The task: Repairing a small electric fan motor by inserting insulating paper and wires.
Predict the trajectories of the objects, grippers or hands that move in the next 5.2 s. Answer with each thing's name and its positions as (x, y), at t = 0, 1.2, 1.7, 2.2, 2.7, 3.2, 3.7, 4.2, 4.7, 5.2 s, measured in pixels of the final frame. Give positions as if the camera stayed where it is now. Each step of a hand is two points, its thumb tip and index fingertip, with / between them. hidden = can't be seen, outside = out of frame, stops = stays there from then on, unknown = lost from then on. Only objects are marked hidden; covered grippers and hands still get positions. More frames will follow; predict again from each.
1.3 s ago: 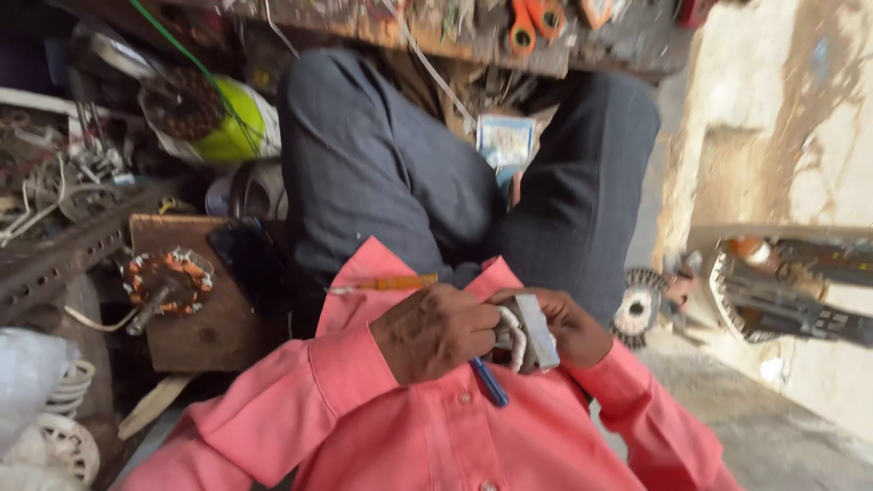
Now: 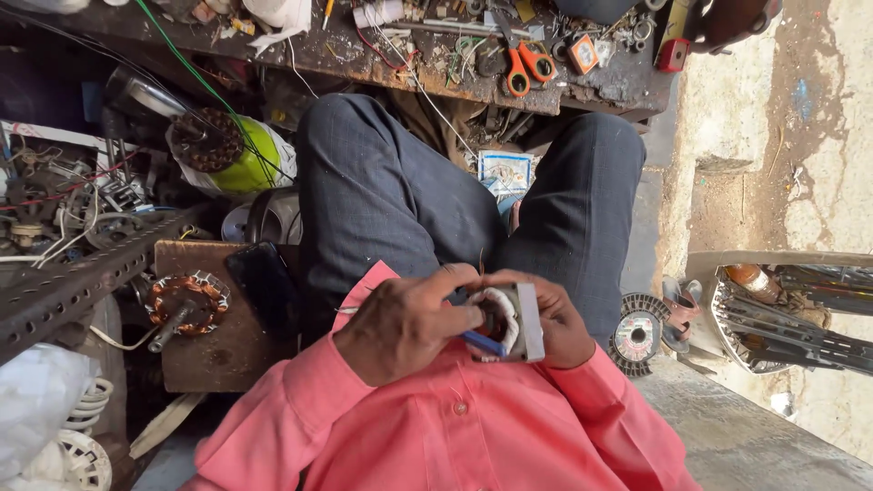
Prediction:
small motor stator with white insulation: (510, 323) (501, 335) (508, 321) (504, 350) (499, 347) (504, 346) (499, 339) (501, 337) (500, 333) (493, 335)
blue-handled screwdriver: (471, 337) (467, 366) (365, 291) (458, 357) (461, 363) (306, 286) (409, 357) (410, 369) (451, 361) (446, 371)
left hand: (457, 320)/(474, 315) (457, 352)/(465, 350) (395, 285)/(399, 275) (452, 340)/(472, 332) (457, 348)/(458, 345) (327, 300)/(368, 303) (446, 340)/(446, 332) (441, 346)/(450, 341) (451, 346)/(457, 343) (448, 358)/(455, 335)
right hand: (509, 311)/(486, 283) (492, 337)/(471, 313) (512, 318)/(498, 282) (500, 346)/(482, 309) (494, 346)/(470, 315) (511, 354)/(483, 310) (522, 331)/(473, 300) (505, 328)/(476, 299) (494, 334)/(461, 312) (487, 337)/(462, 309)

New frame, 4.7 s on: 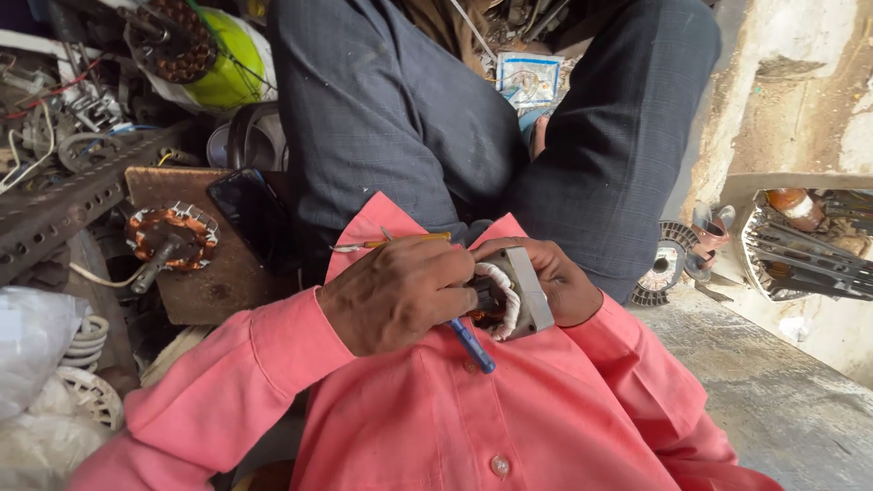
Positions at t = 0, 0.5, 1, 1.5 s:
small motor stator with white insulation: (514, 293) (506, 291) (494, 291) (522, 199)
blue-handled screwdriver: (457, 327) (451, 335) (445, 319) (357, 156)
left hand: (457, 311)/(465, 306) (454, 320)/(462, 297) (451, 314)/(443, 314) (421, 225)/(403, 126)
right hand: (508, 295)/(470, 266) (500, 294)/(471, 261) (507, 294)/(467, 268) (526, 193)/(499, 155)

